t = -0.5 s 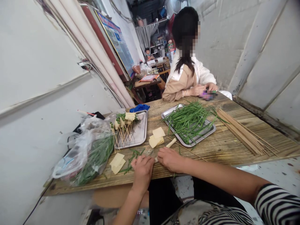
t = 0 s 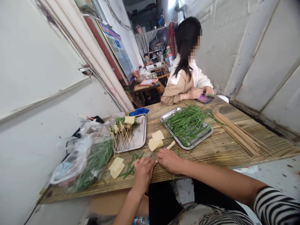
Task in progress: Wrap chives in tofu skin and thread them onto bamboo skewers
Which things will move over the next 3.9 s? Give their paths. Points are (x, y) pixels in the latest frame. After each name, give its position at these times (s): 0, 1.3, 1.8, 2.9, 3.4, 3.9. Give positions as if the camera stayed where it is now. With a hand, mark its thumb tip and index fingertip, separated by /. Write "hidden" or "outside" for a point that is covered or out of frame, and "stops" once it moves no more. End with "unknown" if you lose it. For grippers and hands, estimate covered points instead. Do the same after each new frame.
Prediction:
bamboo skewer: hidden (241, 134) (178, 177) (182, 175) (183, 176) (205, 137)
right hand: (159, 161)/(162, 162) (252, 131)/(253, 133) (207, 192)/(192, 182) (205, 196)/(189, 180) (203, 195)/(188, 180) (218, 145)/(212, 140)

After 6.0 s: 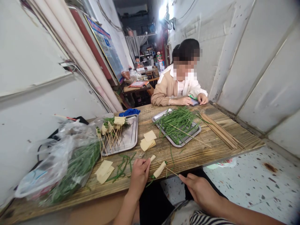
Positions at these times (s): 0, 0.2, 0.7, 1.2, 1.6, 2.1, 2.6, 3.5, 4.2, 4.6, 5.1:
tofu skin chive roll: (150, 160) (150, 160) (151, 160) (151, 160) (150, 160) (150, 160) (150, 160) (150, 161) (160, 143) (160, 143) (158, 145)
tofu skin chive roll: (159, 170) (159, 170) (159, 170) (160, 170) (159, 169) (160, 169) (158, 169) (153, 163) (163, 144) (163, 143) (162, 146)
bamboo skewer: (178, 176) (178, 176) (178, 175) (178, 175) (178, 175) (178, 174) (177, 173) (169, 166) (181, 152) (180, 148) hidden
left hand: (149, 163)/(153, 160) (149, 163)/(153, 160) (150, 163)/(153, 160) (150, 163)/(152, 160) (150, 163)/(152, 160) (150, 163)/(153, 160) (150, 163)/(153, 160) (150, 164)/(152, 159) (161, 148)/(162, 142) (161, 147)/(161, 142) (147, 160)/(146, 153)
right hand: (187, 183)/(176, 177) (187, 183)/(177, 177) (187, 182)/(176, 177) (189, 185)/(178, 177) (188, 183)/(177, 176) (189, 184)/(177, 176) (187, 182)/(176, 176) (176, 170)/(170, 168) (186, 154)/(182, 157) (183, 151)/(182, 153) (152, 140)/(154, 141)

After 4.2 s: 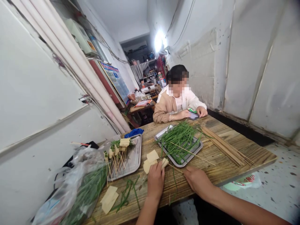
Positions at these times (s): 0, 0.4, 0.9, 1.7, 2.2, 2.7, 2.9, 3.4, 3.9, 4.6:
tofu skin sheet: hidden hidden (150, 164) (148, 168) (152, 187) stops
small bunch of chives: hidden hidden hidden hidden hidden hidden (177, 134) (168, 135) (176, 138) (174, 142)
left hand: (162, 169)/(163, 162) (163, 168)/(163, 162) (149, 184)/(148, 176) (146, 197)/(140, 187) (150, 204)/(151, 192) (148, 204)/(149, 191) (150, 197)/(150, 185) (162, 152)/(163, 143) (164, 143)/(166, 145) (171, 144)/(171, 148)
right hand: (188, 174)/(185, 178) (185, 170)/(185, 174) (154, 160)/(156, 161) (151, 168)/(151, 170) (183, 138)/(182, 137) (180, 134)/(181, 135) (180, 131)/(180, 132) (174, 133)/(174, 135) (187, 134)/(187, 134) (177, 145)/(178, 145)

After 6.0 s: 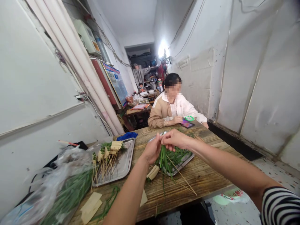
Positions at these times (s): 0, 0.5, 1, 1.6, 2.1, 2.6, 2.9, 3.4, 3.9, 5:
tofu skin sheet: (142, 198) (142, 198) (142, 198) (142, 198) (142, 198) (142, 198) (142, 198) (142, 198) (137, 196) (137, 194)
small bunch of chives: (163, 153) (155, 157) (145, 171) (131, 170) (126, 172) (127, 183) (134, 188) (132, 192) (137, 197) (138, 200)
left hand: (162, 134)/(170, 139) (159, 154)/(158, 160) (149, 169)/(144, 176) (127, 174)/(127, 182) (121, 167)/(129, 170) (129, 174)/(131, 179) (132, 182)/(136, 173) (132, 191)/(135, 188) (133, 203)/(137, 199) (136, 205)/(139, 198)
right hand: (162, 143)/(164, 145) (157, 149)/(158, 152) (152, 168)/(152, 169) (141, 168)/(145, 172) (128, 179)/(128, 188) (130, 185)/(126, 181) (129, 199)/(128, 196) (129, 193)/(134, 193) (140, 197)/(139, 201) (141, 201)/(143, 201)

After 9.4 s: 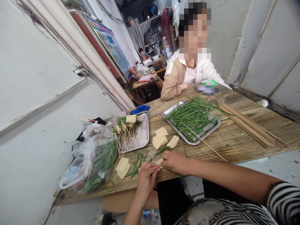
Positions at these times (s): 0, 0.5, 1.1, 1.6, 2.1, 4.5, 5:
tofu skin chive roll: (172, 141) (172, 141) (172, 141) (172, 141) (172, 141) (167, 173) (169, 170)
tofu skin chive roll: (175, 142) (175, 142) (175, 142) (175, 142) (175, 142) (173, 176) (173, 172)
bamboo skewer: (197, 149) (197, 149) (197, 149) (197, 149) (197, 149) (189, 174) (188, 172)
right hand: (162, 167)/(165, 166) (163, 165)/(168, 166) (162, 166)/(166, 165) (163, 164)/(167, 165) (163, 164)/(166, 165) (186, 169)/(188, 175) (186, 169)/(187, 173)

